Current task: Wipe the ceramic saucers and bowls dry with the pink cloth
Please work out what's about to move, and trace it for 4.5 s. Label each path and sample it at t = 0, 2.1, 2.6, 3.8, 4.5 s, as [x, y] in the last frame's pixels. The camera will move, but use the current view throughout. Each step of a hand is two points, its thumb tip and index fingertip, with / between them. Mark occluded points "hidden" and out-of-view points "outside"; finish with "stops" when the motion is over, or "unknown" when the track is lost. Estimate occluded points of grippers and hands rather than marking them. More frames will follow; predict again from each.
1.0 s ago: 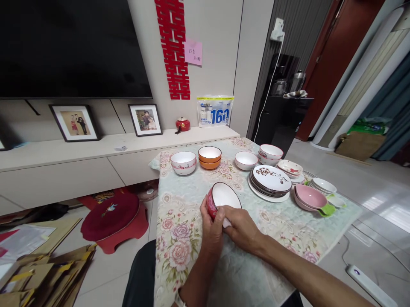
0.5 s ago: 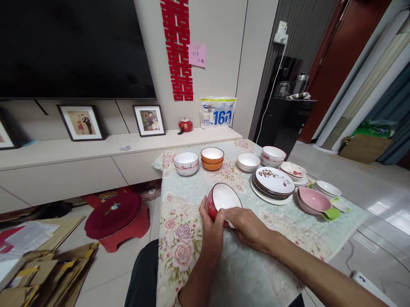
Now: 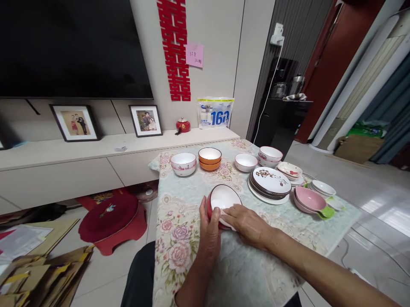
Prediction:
red bowl with white interior: [223, 203] hidden [227, 207] hidden [231, 211]
pink cloth: [225, 219] [231, 222] [228, 213] [219, 192] [245, 206]
right hand: [235, 227]/[222, 225] [233, 226]/[219, 228] [233, 217]/[230, 215] [224, 205]/[215, 199] [238, 200]/[241, 202]

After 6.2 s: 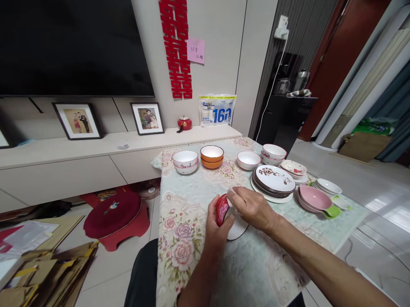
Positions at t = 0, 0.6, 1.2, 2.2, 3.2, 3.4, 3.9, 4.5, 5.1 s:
red bowl with white interior: [229, 216] [220, 205] [212, 196] [246, 152] [249, 156] stops
orange bowl with white interior: [211, 153] [211, 153] [211, 153] [211, 153] [211, 153] [211, 153] [211, 153] [225, 186] [218, 193]
pink cloth: [231, 205] [236, 209] hidden [239, 224] [239, 224] [239, 224] [239, 224] [239, 224] [234, 223]
left hand: [233, 214]/[220, 196] [214, 205]/[203, 195] [203, 198]/[208, 191] [222, 200]/[222, 198] [225, 200]/[225, 198] [225, 201]/[225, 198] [226, 201]/[225, 198] [210, 193]/[213, 188] [211, 194]/[205, 187]
right hand: [239, 199]/[229, 198] [231, 198]/[235, 205] [228, 213]/[223, 213] [253, 156]/[252, 159] [232, 157]/[231, 156] [217, 159]/[216, 159] [214, 159]/[214, 162] [233, 196]/[231, 203] [241, 237]/[231, 225]

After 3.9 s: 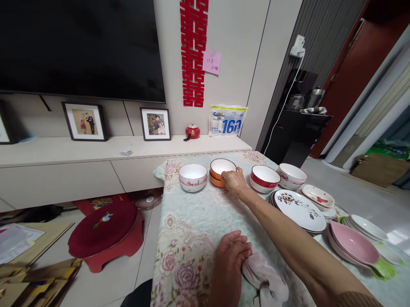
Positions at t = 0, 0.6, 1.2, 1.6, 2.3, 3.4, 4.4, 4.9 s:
orange bowl with white interior: [222, 169] [242, 217] [232, 226] [236, 228] [233, 215] [225, 212] [226, 215] [242, 225]
pink cloth: [265, 279] [265, 279] [256, 275] [261, 241] [245, 236] [233, 239] [227, 238] [235, 239]
left hand: [244, 240]/[241, 234] [226, 229]/[227, 217] [227, 231]/[217, 216] [234, 234]/[221, 214] [233, 224]/[218, 205] [225, 221]/[210, 207] [217, 220]/[212, 206] [227, 223]/[228, 212]
right hand: [227, 178]/[226, 181] [257, 237]/[253, 245] [268, 303]/[253, 281] [267, 250]/[259, 239] [239, 243]/[229, 231] [235, 238]/[223, 236] [242, 250]/[220, 236] [236, 237]/[220, 231]

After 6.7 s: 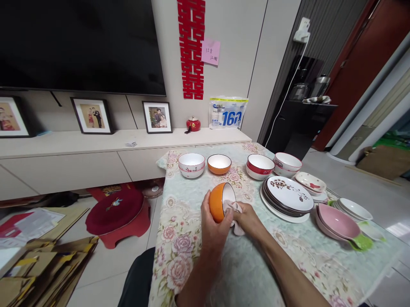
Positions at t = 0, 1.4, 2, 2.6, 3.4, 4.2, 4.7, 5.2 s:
orange bowl with white interior: [222, 202] [235, 216] [237, 214] [237, 216] [232, 217] [234, 215] [228, 212] [222, 206]
pink cloth: [234, 216] [246, 203] [247, 208] [249, 198] [243, 207] [250, 197] [242, 203] [247, 200]
left hand: [228, 209]/[208, 191] [235, 213]/[225, 196] [242, 224]/[226, 196] [241, 230]/[230, 196] [238, 219]/[228, 199] [236, 217]/[222, 195] [227, 209]/[214, 194] [211, 199]/[211, 194]
right hand: [227, 211]/[224, 213] [244, 193]/[240, 189] [249, 190]/[244, 199] [244, 198]/[240, 191] [245, 204]/[237, 194] [245, 198]/[242, 195] [237, 199]/[238, 203] [246, 199]/[243, 187]

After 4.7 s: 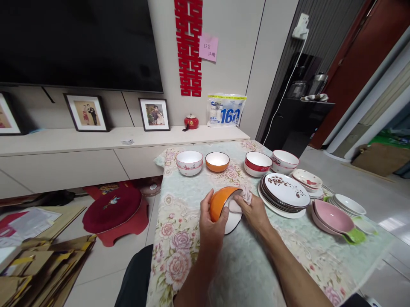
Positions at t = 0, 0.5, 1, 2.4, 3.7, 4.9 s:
orange bowl with white interior: [226, 208] [220, 203] [226, 204] [226, 203] [243, 210] [234, 213]
pink cloth: [240, 200] [245, 197] [230, 218] [230, 221] [252, 193] [244, 199]
left hand: [225, 206]/[213, 191] [209, 196]/[209, 191] [226, 204]/[215, 193] [225, 204]/[213, 191] [239, 231]/[242, 216] [241, 220]/[234, 218]
right hand: [235, 195]/[236, 199] [244, 195]/[241, 184] [231, 208]/[225, 210] [231, 219]/[221, 223] [248, 197]/[245, 192] [244, 192]/[239, 187]

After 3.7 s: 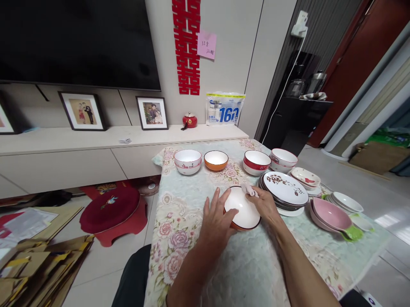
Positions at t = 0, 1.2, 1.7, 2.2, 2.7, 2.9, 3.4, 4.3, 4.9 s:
orange bowl with white interior: [242, 209] [233, 212] [233, 215] [238, 206] [224, 211] [226, 210] [234, 206] [239, 207] [234, 208]
pink cloth: [251, 191] [243, 198] [238, 205] [251, 190] [228, 208] [222, 206] [243, 189] [242, 183] [234, 187]
left hand: [237, 230]/[241, 215] [240, 219]/[233, 217] [239, 214]/[238, 206] [242, 223]/[235, 207] [241, 221]/[234, 203] [241, 220]/[233, 202] [237, 220]/[231, 205] [244, 221]/[237, 210] [236, 217]/[233, 204]
right hand: [246, 195]/[244, 190] [242, 190]/[238, 185] [238, 201]/[231, 193] [246, 182]/[241, 182] [229, 204]/[221, 196] [224, 205]/[216, 198] [240, 181]/[233, 184] [241, 178]/[238, 184] [234, 180]/[227, 182]

